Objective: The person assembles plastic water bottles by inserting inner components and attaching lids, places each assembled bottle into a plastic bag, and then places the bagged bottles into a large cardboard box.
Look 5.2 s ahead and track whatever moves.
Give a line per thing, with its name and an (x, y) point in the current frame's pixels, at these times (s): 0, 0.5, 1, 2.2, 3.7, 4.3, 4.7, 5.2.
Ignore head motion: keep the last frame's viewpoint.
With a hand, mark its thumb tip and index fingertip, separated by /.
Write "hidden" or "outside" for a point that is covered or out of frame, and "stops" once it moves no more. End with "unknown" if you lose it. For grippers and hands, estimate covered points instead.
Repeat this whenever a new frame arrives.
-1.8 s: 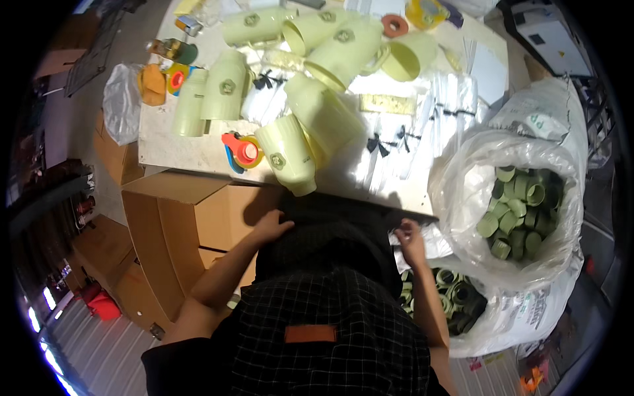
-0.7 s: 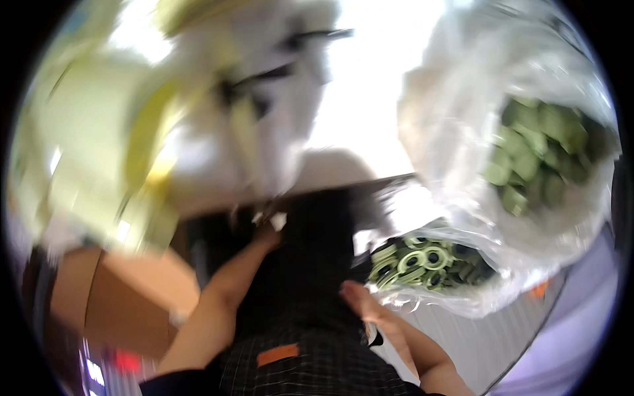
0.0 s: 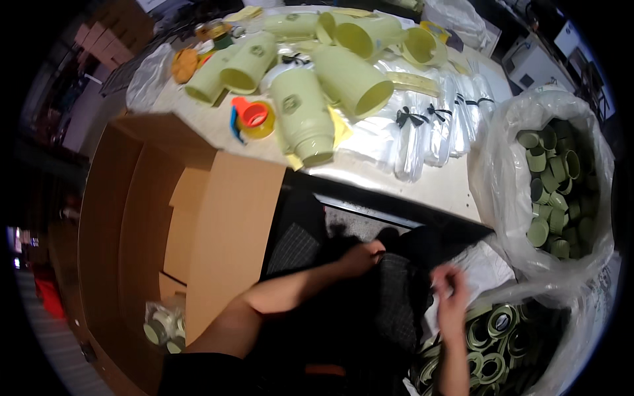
pale green thermos bottle body: (302, 116) (302, 116) (302, 116) (317, 239) (365, 285) stops
left hand: (375, 254)/(376, 251) (274, 177)/(274, 172) (254, 88)/(253, 78) (352, 264)/(331, 245) (340, 279)/(350, 266) (340, 283)/(347, 268) (338, 296)/(342, 280) (337, 306)/(335, 292)
right hand: (433, 286)/(437, 277) (512, 355)/(540, 322) (538, 213)/(546, 243) (379, 291)/(378, 274) (405, 310)/(417, 273) (400, 320)/(411, 280) (415, 294)/(419, 260) (449, 225)/(429, 211)

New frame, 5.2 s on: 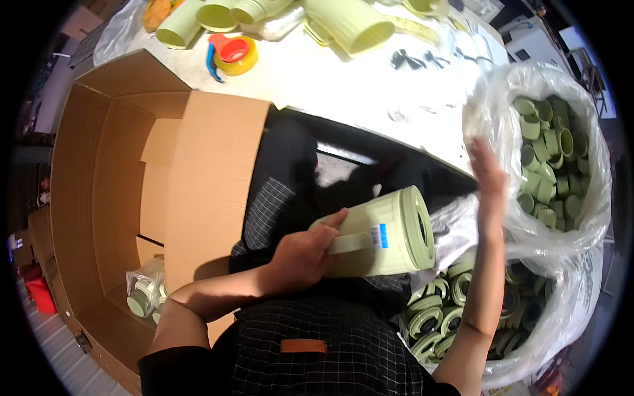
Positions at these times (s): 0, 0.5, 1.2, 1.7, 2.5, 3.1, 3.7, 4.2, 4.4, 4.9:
pale green thermos bottle body: (369, 238) (360, 234) (368, 222) (375, 237) (366, 205) (356, 210) (334, 222) (114, 251) (144, 277) (119, 270)
green cup-shaped cap: hidden (299, 242) (306, 242) hidden hidden (298, 243) (150, 276) (95, 284) (121, 293) (103, 287)
green ring base with black center: (418, 228) (425, 223) (422, 204) (426, 230) (415, 186) (414, 176) (380, 188) hidden hidden hidden
yellow paper sheet: (292, 79) (282, 85) (178, 175) (191, 211) (191, 211) (191, 211) (191, 211) (191, 211) (189, 225) (200, 219)
clear plastic bag: hidden hidden hidden hidden (353, 69) (406, 101) (387, 183) (119, 243) (153, 271) (125, 264)
left hand: (337, 259)/(336, 242) (280, 106)/(278, 95) (211, 170)/(187, 146) (347, 246)/(356, 226) (342, 61)/(341, 68) (376, 109)/(380, 114) (303, 243)/(289, 216) (118, 249)/(119, 235) (146, 271)/(144, 268) (198, 266)/(180, 246)
right hand: (461, 179)/(436, 161) (418, 210)/(399, 175) (410, 177)/(390, 159) (433, 213)/(411, 176) (407, 173)/(396, 148) (462, 153)/(462, 153) (360, 252)/(361, 231) (260, 265)/(236, 237) (242, 226)/(223, 175) (165, 210)/(155, 193)

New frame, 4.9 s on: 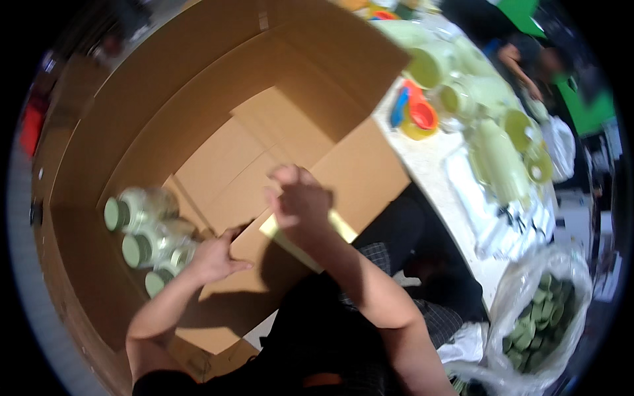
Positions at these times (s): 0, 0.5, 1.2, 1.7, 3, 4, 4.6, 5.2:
pale green thermos bottle body: (502, 163) (502, 163) (494, 163) (434, 290) (486, 335) (488, 294) (447, 294) (435, 322)
yellow paper sheet: (309, 238) (276, 237) (315, 165) hidden hidden hidden hidden hidden
left hand: (250, 267)/(235, 230) (244, 260)/(231, 239) (383, 199)/(382, 171) (450, 248)/(447, 248) (497, 300)/(490, 302) (500, 257)/(497, 263) (453, 290)/(456, 262) (414, 315)/(438, 300)
right hand: (268, 197)/(275, 173) (277, 209)/(284, 204) (507, 196)/(502, 191) (528, 304)/(537, 312) (532, 367)/(537, 365) (501, 348)/(505, 350) (434, 337)/(433, 316) (418, 387)/(430, 395)

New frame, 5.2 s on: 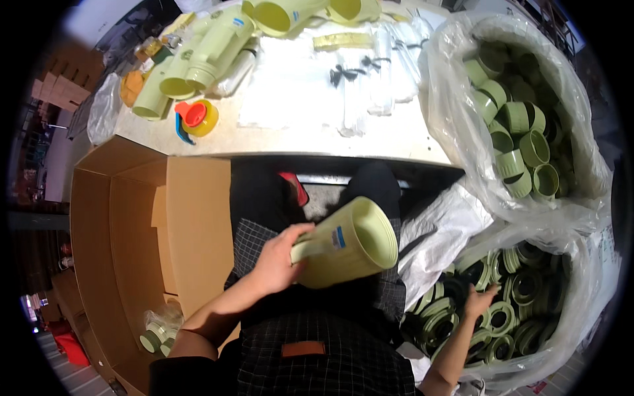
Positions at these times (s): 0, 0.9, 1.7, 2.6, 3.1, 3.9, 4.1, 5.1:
pale green thermos bottle body: (345, 245) (333, 254) (338, 252) (314, 228) (314, 228) (314, 228) (299, 216) (133, 265)
green cup-shaped cap: hidden hidden hidden hidden hidden (281, 274) (259, 281) (150, 307)
green ring base with black center: hidden (381, 231) (382, 234) (358, 214) (358, 214) (358, 214) (319, 182) hidden
clear plastic bag: hidden hidden hidden (286, 90) (275, 132) (326, 155) (305, 177) (118, 271)
left hand: (309, 257)/(312, 228) (315, 262)/(308, 234) (317, 261)/(312, 233) (295, 100)/(301, 108) (275, 155)/(280, 161) (291, 158)/(287, 148) (285, 225)/(263, 195) (133, 272)/(132, 262)
right hand: (473, 284)/(494, 281) (365, 259)/(369, 224) (441, 204)/(412, 158) (354, 136)/(349, 144) (399, 143)/(400, 151) (395, 166)/(394, 167) (343, 233)/(342, 221) (249, 302)/(240, 269)

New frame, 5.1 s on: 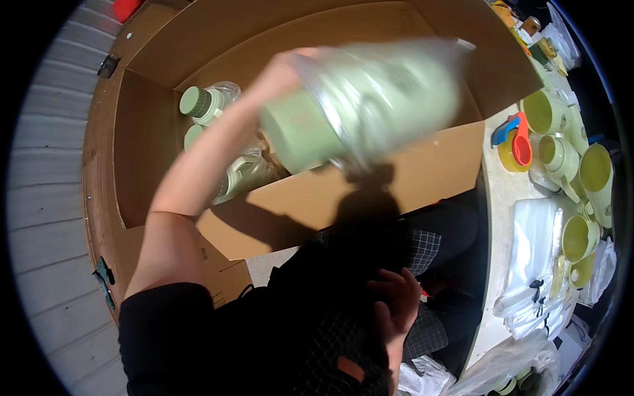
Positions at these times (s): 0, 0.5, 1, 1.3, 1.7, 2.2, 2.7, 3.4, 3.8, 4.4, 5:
pale green thermos bottle body: (376, 99) (265, 161) (278, 164) (293, 167) stops
pale green thermos bottle body: (597, 180) (597, 180) (607, 189) (564, 299) (509, 252) (484, 298) (481, 335) (469, 313) (426, 323) (444, 323) (415, 349)
green cup-shaped cap: (300, 132) (237, 167) (256, 168) (279, 170) stops
green cup-shaped cap: hidden hidden hidden hidden hidden outside (472, 385) (417, 361) hidden hidden hidden
clear plastic bag: (396, 97) (278, 156) (291, 160) (308, 164) stops
left hand: (334, 73)/(346, 66) (243, 143)/(243, 138) (374, 131)/(385, 108) (531, 309)/(543, 308) (514, 231)/(519, 213) (503, 271)/(503, 266) (495, 296)/(494, 291) (512, 351)/(510, 332) (416, 320)/(447, 308) (448, 325)/(455, 309) (419, 338)/(435, 332)
right hand: (380, 302)/(404, 269) (459, 280)/(480, 268) (600, 187)/(614, 184) (552, 327)/(572, 320) outside outside (469, 388)/(492, 379) (412, 342)/(421, 329) (395, 361)/(404, 362) (472, 327)/(487, 319) (451, 368)/(473, 355)

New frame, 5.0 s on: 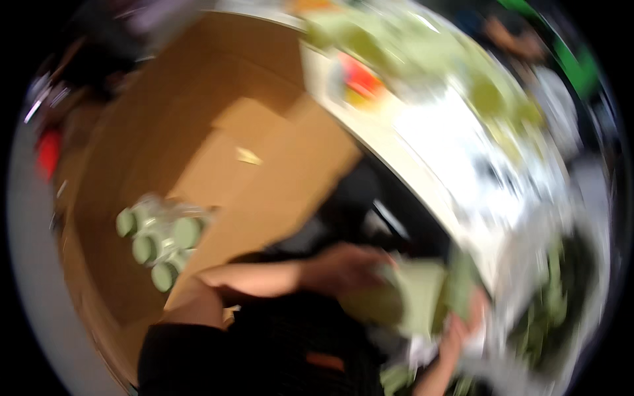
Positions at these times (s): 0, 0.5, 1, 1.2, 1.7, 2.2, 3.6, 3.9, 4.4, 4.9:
pale green thermos bottle body: (398, 295) (378, 274) (391, 272) (385, 271) (394, 261) (395, 273) (395, 273) (395, 273) (395, 273) (394, 244)
green cup-shaped cap: hidden hidden hidden (330, 266) (357, 257) hidden hidden hidden hidden hidden
green ring base with black center: (461, 287) (433, 281) (439, 274) (441, 266) (441, 261) (442, 280) (442, 280) (442, 280) (442, 280) (438, 228)
clear plastic bag: hidden hidden hidden hidden hidden (451, 151) (446, 189) (456, 200) (449, 235) (417, 229)
left hand: (380, 283)/(395, 267) (364, 258)/(375, 244) (359, 289)/(377, 257) (355, 289)/(376, 259) (449, 206)/(454, 193) (458, 156)/(453, 167) (448, 228)/(449, 224) (450, 237)/(453, 228) (433, 211)/(434, 204) (342, 263)/(348, 234)
right hand: (434, 289)/(453, 259) (409, 323)/(429, 284) (430, 285)/(442, 262) (434, 271)/(443, 253) (444, 275)/(448, 242) (454, 217)/(453, 219) (469, 245)/(468, 239) (461, 245)/(462, 242) (471, 260)/(473, 259) (351, 283)/(370, 259)

